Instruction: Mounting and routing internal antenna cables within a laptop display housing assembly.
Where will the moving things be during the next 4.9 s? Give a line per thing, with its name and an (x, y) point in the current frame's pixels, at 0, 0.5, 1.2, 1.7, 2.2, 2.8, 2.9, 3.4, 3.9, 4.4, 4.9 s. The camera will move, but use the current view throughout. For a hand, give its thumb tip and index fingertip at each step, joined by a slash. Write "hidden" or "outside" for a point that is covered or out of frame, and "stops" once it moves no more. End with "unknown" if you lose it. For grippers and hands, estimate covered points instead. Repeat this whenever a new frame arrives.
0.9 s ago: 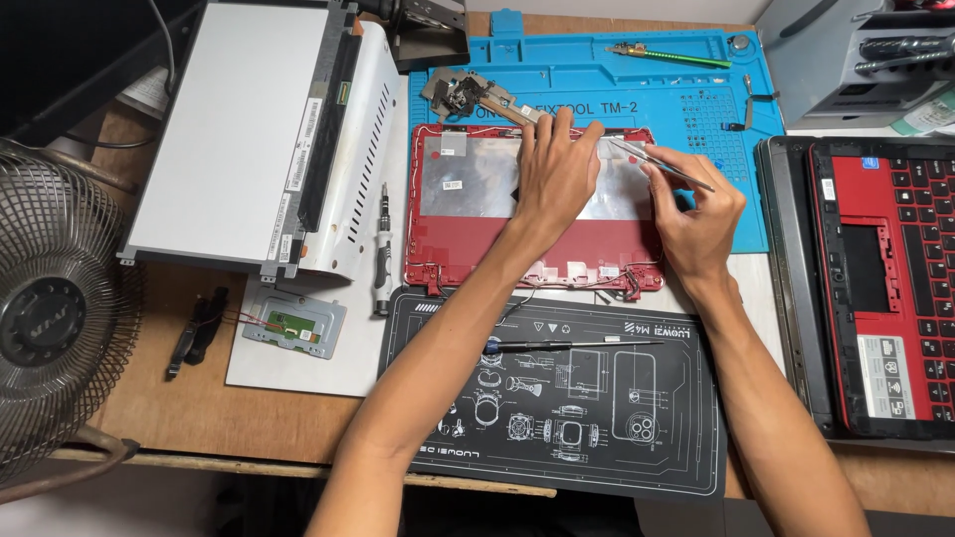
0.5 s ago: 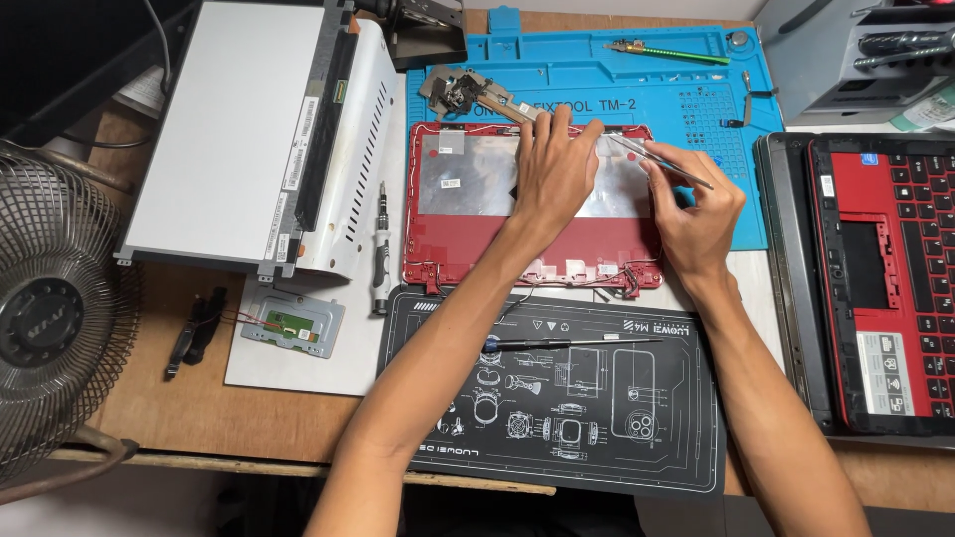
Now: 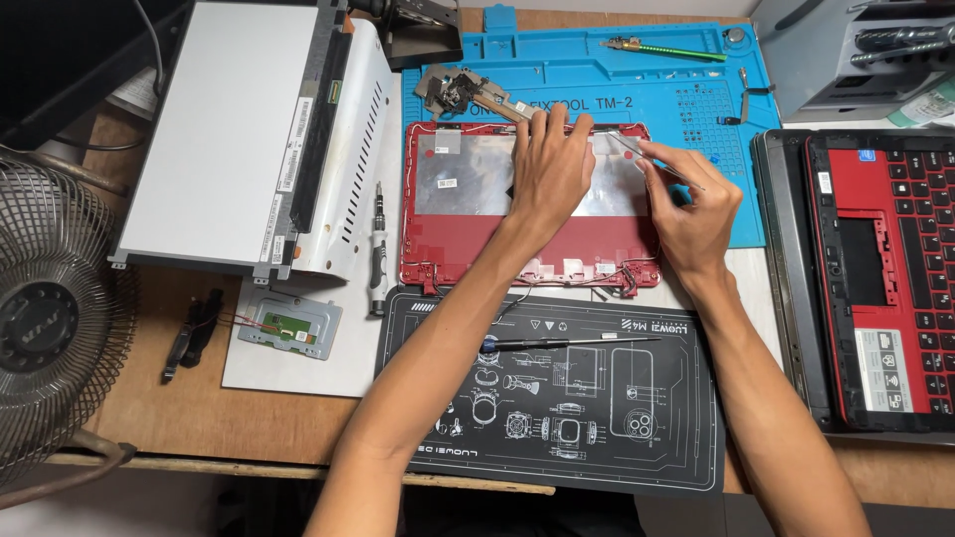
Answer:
metal tweezers: (658, 161) (655, 165) (654, 167) (650, 169) (653, 168) (659, 177) (659, 181) (657, 177) (639, 151) (654, 100) (650, 101)
thin white antenna cable: (601, 133) (598, 131) (595, 135) (580, 137) (582, 131) (574, 144) (573, 147) (574, 132) (568, 130) stops
left hand: (586, 145)/(584, 129) (588, 146)/(585, 127) (586, 147)/(590, 133) (536, 125)/(563, 103) (540, 123)/(557, 110) (513, 132)/(541, 108) (513, 130)/(539, 108) (499, 125)/(534, 112) (516, 115)/(532, 111) stops
right hand: (639, 156)/(637, 145) (636, 158)/(629, 150) (636, 159)/(630, 157) (635, 167)/(633, 161) (641, 168)/(637, 159) (639, 175)/(636, 167) (635, 178)/(633, 171) (642, 175)/(638, 169) (626, 153)/(618, 144) (616, 104)/(633, 91) (622, 114)/(623, 100)

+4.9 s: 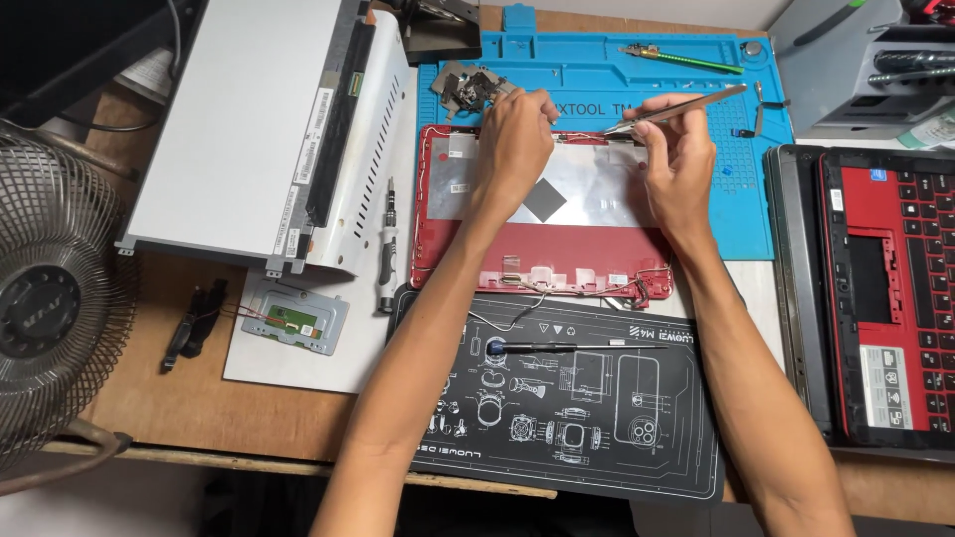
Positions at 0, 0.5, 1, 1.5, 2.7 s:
left hand: (538, 118)/(552, 118) (530, 122)/(548, 124) (555, 130)/(559, 126) (557, 138)/(570, 129) (563, 142)/(561, 140)

